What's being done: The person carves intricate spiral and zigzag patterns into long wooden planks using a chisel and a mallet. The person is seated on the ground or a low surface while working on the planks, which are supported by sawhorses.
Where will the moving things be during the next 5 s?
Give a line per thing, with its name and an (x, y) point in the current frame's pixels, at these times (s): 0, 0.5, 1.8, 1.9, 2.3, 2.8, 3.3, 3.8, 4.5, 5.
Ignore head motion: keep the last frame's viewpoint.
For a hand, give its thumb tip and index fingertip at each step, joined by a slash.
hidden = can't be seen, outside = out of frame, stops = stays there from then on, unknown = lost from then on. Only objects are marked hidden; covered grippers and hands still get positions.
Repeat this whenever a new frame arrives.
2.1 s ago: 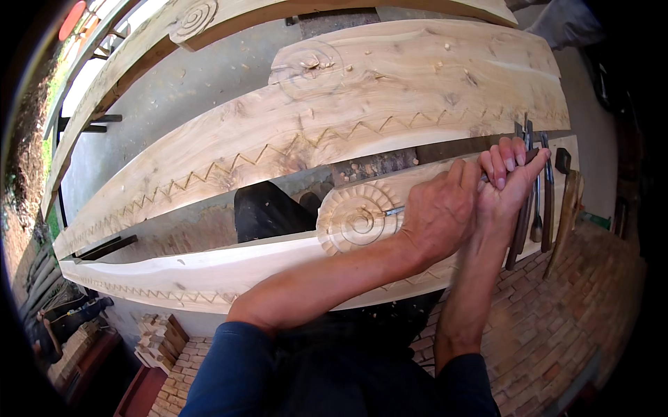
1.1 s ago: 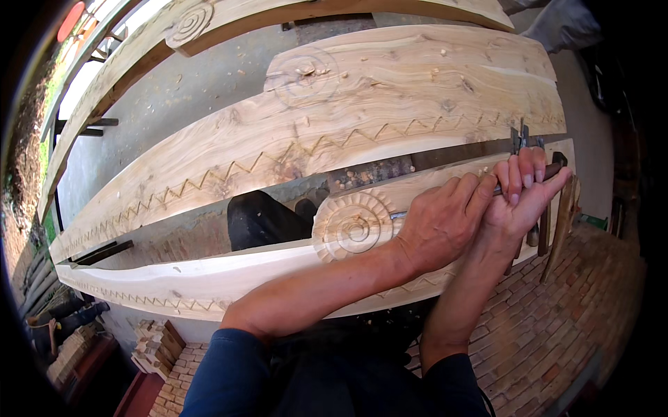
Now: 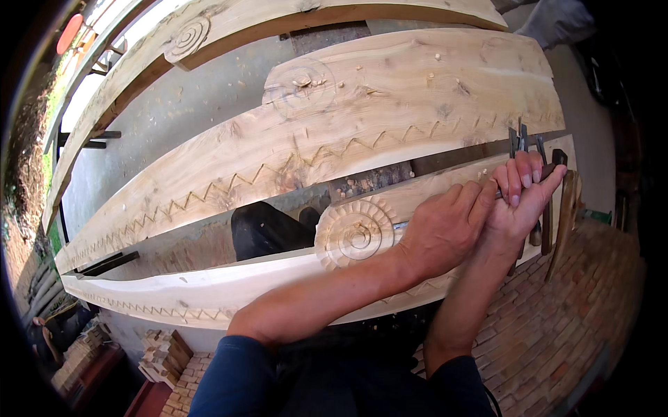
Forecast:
narrow carving chisel with dark wooden handle: (482, 198) (483, 201) (472, 196) (473, 197) (469, 199) (483, 203) (470, 198) (481, 203) (471, 201) (477, 205)
left hand: (476, 215)/(490, 181) (474, 218)/(492, 184) (472, 209)/(476, 193) (472, 209)/(475, 193) (471, 209)/(473, 193) (476, 222)/(493, 190) (474, 207)/(481, 186) (482, 214)/(490, 192) (478, 214)/(481, 192) (487, 219)/(483, 201)
right hand: (560, 162)/(534, 176) (566, 168)/(537, 180) (550, 162)/(522, 174) (549, 161)/(522, 172) (549, 163)/(519, 176) (565, 177)/(536, 188) (554, 162)/(524, 176) (567, 171)/(535, 184) (556, 169)/(526, 181) (558, 171)/(528, 184)

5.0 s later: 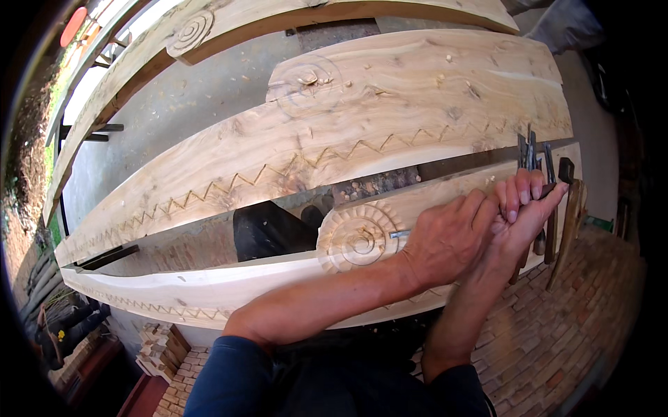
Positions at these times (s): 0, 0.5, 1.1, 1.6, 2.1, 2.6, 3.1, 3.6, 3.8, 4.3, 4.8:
narrow carving chisel with dark wooden handle: (483, 212) (496, 303) (575, 296) (589, 188) hidden hidden hidden (344, 306) (259, 334) (315, 305) (376, 364)
left hand: (493, 226)/(490, 208) (475, 309)/(500, 291) (384, 264)/(384, 236) (305, 311)/(306, 309) (335, 337)/(330, 334) (262, 296)/(255, 297) (265, 291)/(259, 294) (260, 278)/(259, 273) (274, 258)/(276, 257) (284, 261)/(289, 259) (269, 295)/(267, 287)
right hand: (566, 180)/(536, 192) (575, 302)/(545, 288) (590, 298)/(577, 293) (607, 191)/(594, 189) unknown

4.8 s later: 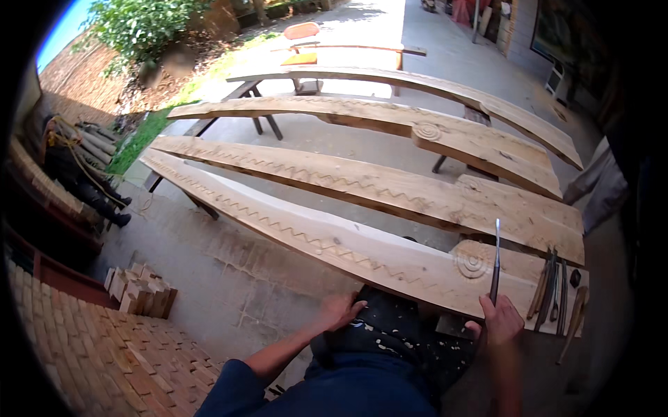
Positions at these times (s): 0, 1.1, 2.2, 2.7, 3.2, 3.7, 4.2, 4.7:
narrow carving chisel with dark wooden handle: (496, 271) (519, 300) (524, 288) (526, 286) (525, 285) (523, 287) (519, 290) (525, 291)
left hand: (365, 301)/(360, 299) (518, 304)/(531, 288) (515, 296)/(531, 276) (515, 295)/(531, 274) (515, 294)/(530, 272) (523, 293)/(529, 275) (527, 292)/(524, 282) (521, 295)/(532, 280)
right hand: (467, 326)/(487, 299) (557, 299)/(538, 303) (545, 290)/(542, 282) (546, 287)/(541, 280) (545, 286)/(541, 280) (542, 289)/(538, 283) (538, 291)/(535, 284) (545, 297)/(543, 287)

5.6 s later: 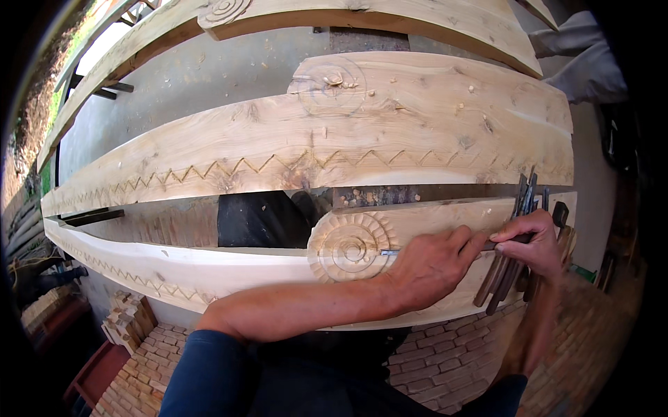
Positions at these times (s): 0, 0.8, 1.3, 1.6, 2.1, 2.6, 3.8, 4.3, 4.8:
narrow carving chisel with dark wooden handle: (468, 248) (508, 310) (580, 261) (578, 252) (509, 207) (476, 168) (480, 183) (513, 213) (486, 210)
left hand: (465, 259)/(483, 233) (409, 326)/(434, 304) (351, 336)/(355, 330) (338, 303)/(337, 292) (361, 350)/(362, 336) (321, 345)/(315, 335) (243, 309)/(237, 305) (203, 287)/(202, 285) (205, 280)/(201, 282)
right hand: (498, 248)/(496, 237) (519, 345)/(526, 331) (584, 274)/(586, 266) (587, 265)/(585, 260) (503, 223)/(494, 225) (457, 228)/(441, 235) (469, 204)/(464, 202) (488, 257)/(472, 263) (462, 236)/(466, 225)

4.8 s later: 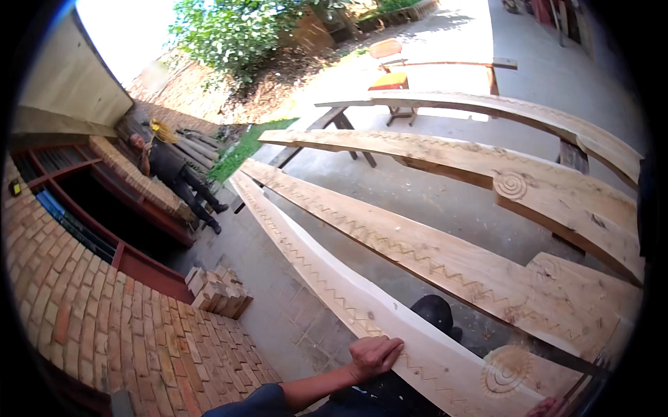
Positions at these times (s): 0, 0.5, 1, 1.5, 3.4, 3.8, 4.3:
narrow carving chisel with dark wooden handle: (574, 388) (559, 353) (534, 311) (526, 322) (512, 329) (514, 329) (511, 342)
left hand: (400, 344)/(398, 342) (426, 392)/(429, 386) (426, 404)/(423, 400) (427, 409)/(419, 407) (437, 406)/(428, 401) (440, 410)/(432, 404) (434, 403)/(444, 391)
right hand: (551, 404)/(557, 398) (504, 362)/(500, 367) (503, 351)/(498, 362) (496, 356)/(496, 357) (487, 357)/(489, 363) (490, 358)/(491, 363) (492, 364)/(491, 367)

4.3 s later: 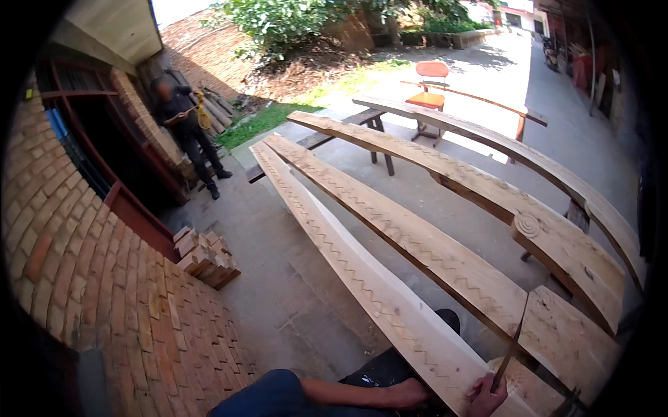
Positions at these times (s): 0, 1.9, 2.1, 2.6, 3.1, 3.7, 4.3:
narrow carving chisel with dark wooden handle: (508, 354) hidden (540, 365) (536, 370) (554, 338) (554, 335) hidden
left hand: (422, 407)/(432, 397) outside outside/(425, 408) (353, 363)/(355, 357) outside (373, 379)/(372, 378) (358, 385)/(357, 384)

